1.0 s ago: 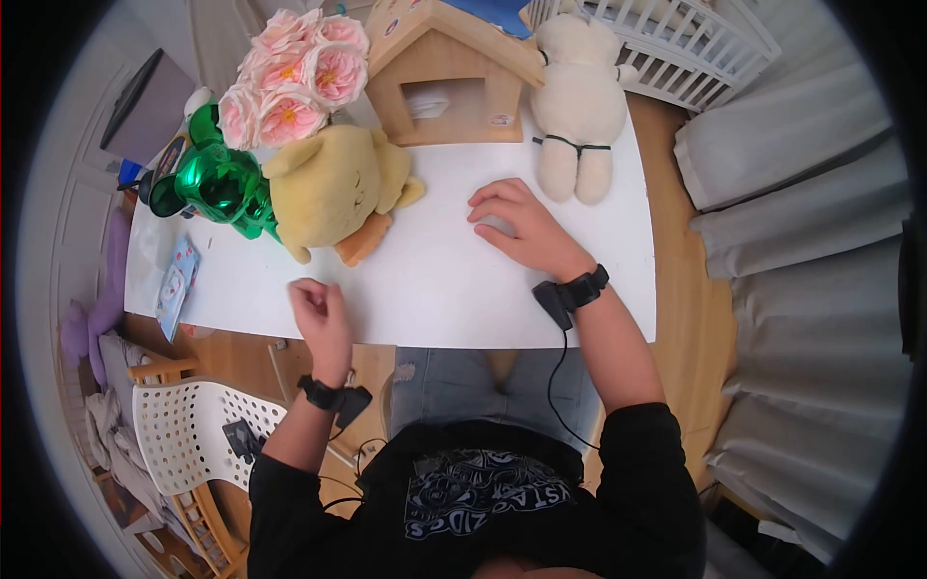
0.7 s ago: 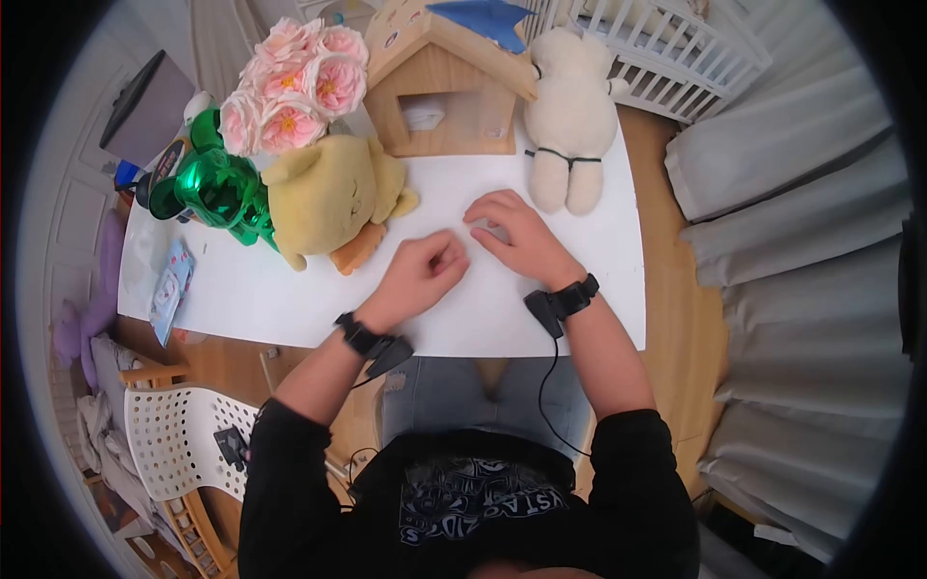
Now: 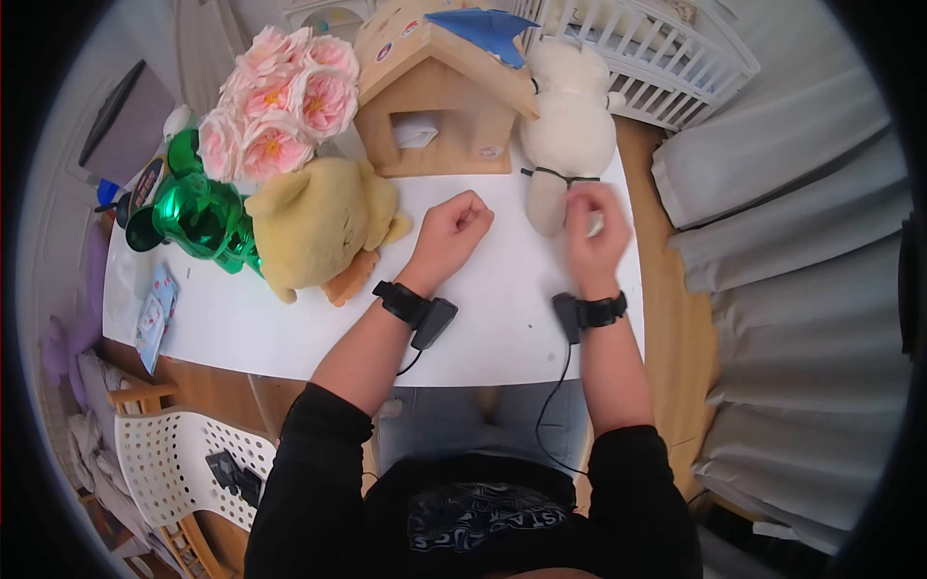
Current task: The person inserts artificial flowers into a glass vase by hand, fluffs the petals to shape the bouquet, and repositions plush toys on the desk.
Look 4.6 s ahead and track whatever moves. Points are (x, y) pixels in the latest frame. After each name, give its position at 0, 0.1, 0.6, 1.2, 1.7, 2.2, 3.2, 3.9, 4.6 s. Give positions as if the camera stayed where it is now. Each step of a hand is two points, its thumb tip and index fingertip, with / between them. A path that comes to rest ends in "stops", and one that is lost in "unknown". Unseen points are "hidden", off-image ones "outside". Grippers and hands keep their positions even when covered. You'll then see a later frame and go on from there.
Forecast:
white plush rabbit with green ribbon: (571, 130) (571, 130) (584, 134) (623, 219) (564, 176) (539, 175) (544, 175) (535, 172) (535, 171)
left hand: (488, 217)/(480, 225) (488, 216)/(480, 224) (489, 216)/(480, 226) (510, 248)/(506, 178) (517, 241)/(508, 187) (501, 237)/(498, 187) (504, 228)/(498, 195) (483, 220)/(483, 197) (479, 218)/(477, 192)
right hand: (578, 199)/(574, 193) (621, 185)/(627, 176) (610, 192)/(629, 184) (804, 269)/(771, 212) (607, 189)/(638, 153) (547, 239)/(587, 166) (577, 211)/(564, 195) (581, 204)/(563, 186) (598, 188)/(582, 192)

